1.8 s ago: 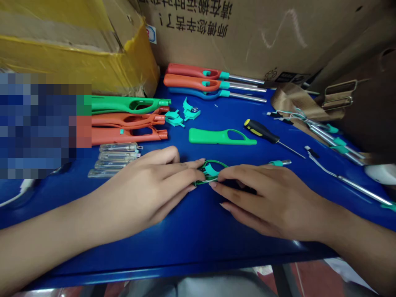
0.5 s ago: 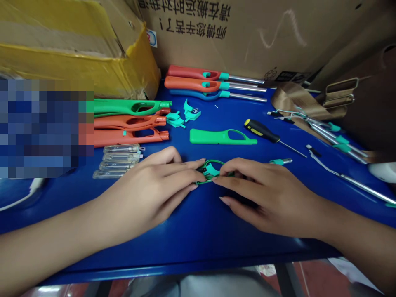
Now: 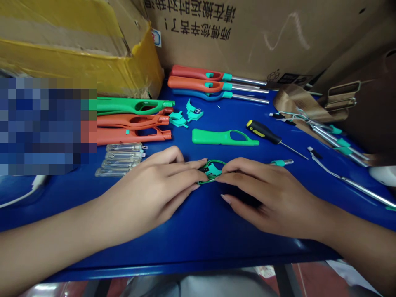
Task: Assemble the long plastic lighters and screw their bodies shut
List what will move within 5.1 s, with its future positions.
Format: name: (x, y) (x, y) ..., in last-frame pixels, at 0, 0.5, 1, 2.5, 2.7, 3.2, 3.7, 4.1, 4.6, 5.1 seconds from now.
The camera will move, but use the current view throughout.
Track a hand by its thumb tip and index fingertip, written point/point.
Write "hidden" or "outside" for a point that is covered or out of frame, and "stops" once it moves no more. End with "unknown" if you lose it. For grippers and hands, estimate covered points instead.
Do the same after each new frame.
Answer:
left hand: (195, 188)/(211, 181) (195, 187)/(213, 180) (195, 188)/(214, 180) (197, 188)/(215, 177) (197, 188)/(214, 178) (197, 188)/(215, 180) (194, 183)/(206, 167) (195, 183)/(206, 168) (198, 186)/(210, 169) (196, 187)/(209, 174)
right hand: (228, 196)/(217, 183) (227, 197)/(217, 185) (228, 194)/(216, 183) (234, 180)/(224, 177) (235, 173)/(223, 171) (237, 171)/(226, 174) (228, 171)/(226, 177) (237, 176)/(222, 182) (232, 180)/(221, 183) (231, 181)/(226, 179)

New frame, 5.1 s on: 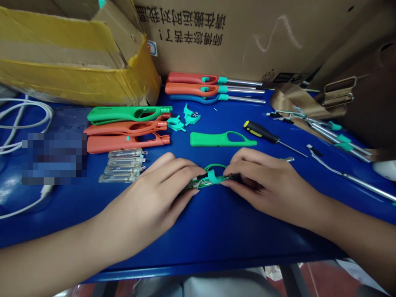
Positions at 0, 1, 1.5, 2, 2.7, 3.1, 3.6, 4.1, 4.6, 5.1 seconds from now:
left hand: (195, 189)/(207, 176) (196, 186)/(205, 177) (194, 190)/(215, 174) (194, 191)/(211, 176) (191, 189)/(211, 178) (192, 187)/(209, 179) (192, 187)/(208, 179) (191, 187)/(205, 181) stops
right hand: (229, 182)/(224, 180) (224, 184)/(214, 178) (223, 183)/(215, 175) (225, 169)/(221, 174) (230, 173)/(222, 176) (231, 182)/(223, 181) (230, 183)/(222, 179) (229, 186)/(222, 181) stops

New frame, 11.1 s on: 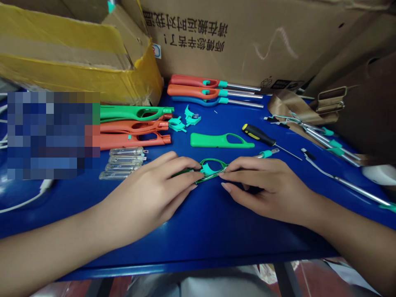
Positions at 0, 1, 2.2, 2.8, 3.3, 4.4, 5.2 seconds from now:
green lighter body with teal trigger and metal nozzle: (209, 172) (209, 172) (209, 172) (209, 172) (209, 172) (218, 185) (217, 185)
left hand: (191, 186)/(206, 179) (191, 186)/(205, 179) (192, 186)/(205, 179) (191, 186)/(206, 179) (192, 187)/(206, 179) (194, 197)/(215, 192) (194, 197)/(217, 192)
right hand: (228, 186)/(219, 183) (227, 184)/(221, 184) (230, 181)/(222, 179) (230, 180)/(221, 179) (231, 170)/(224, 175) (237, 184)/(233, 192) (235, 185)/(232, 192)

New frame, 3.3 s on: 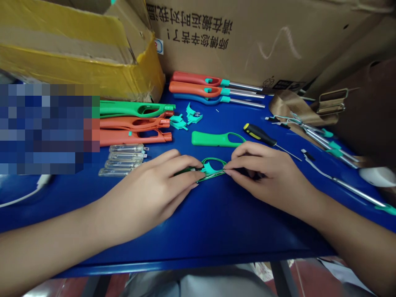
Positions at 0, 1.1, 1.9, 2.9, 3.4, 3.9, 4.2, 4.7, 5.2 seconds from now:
green lighter body with teal trigger and metal nozzle: (210, 171) (219, 183) (218, 183) (216, 176) (215, 169) stops
left hand: (193, 185)/(207, 178) (195, 195)/(216, 191) (195, 195)/(218, 191) (198, 192)/(214, 184) (194, 184)/(210, 174) (193, 184)/(212, 176) (192, 182)/(213, 177) (193, 182)/(214, 175) (188, 184)/(213, 176)
right hand: (232, 169)/(225, 174) (238, 183)/(234, 191) (237, 184)/(233, 191) (235, 179)/(231, 180) (244, 148)/(236, 144) (229, 172)/(230, 176) (230, 169)/(231, 173) (232, 172)/(231, 178) (227, 173)/(222, 172)

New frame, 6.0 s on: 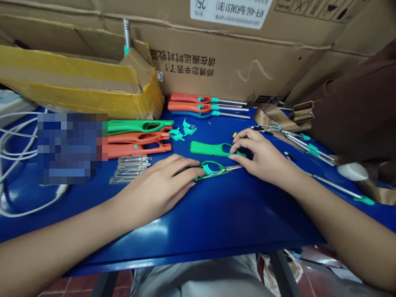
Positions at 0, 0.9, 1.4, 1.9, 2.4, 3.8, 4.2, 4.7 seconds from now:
green lighter body with teal trigger and metal nozzle: (209, 171) (208, 177) (206, 176) (202, 176) (202, 175) (201, 174) (202, 174) (203, 171)
green lighter shell half: (217, 149) (202, 170) (200, 170) (196, 170) (196, 169) (196, 168) (196, 167) (195, 163)
left hand: (193, 184)/(205, 176) (186, 181)/(190, 169) (184, 182)/(186, 171) (180, 178)/(183, 170) (180, 178)/(182, 171) (180, 177)/(182, 169) (179, 178)/(182, 169) (181, 175)/(180, 166)
right hand: (232, 156)/(231, 155) (220, 177)/(211, 162) (218, 175)/(207, 160) (218, 173)/(208, 164) (218, 172)/(208, 162) (217, 171)/(209, 163) (225, 170)/(219, 163) (228, 165)/(223, 159)

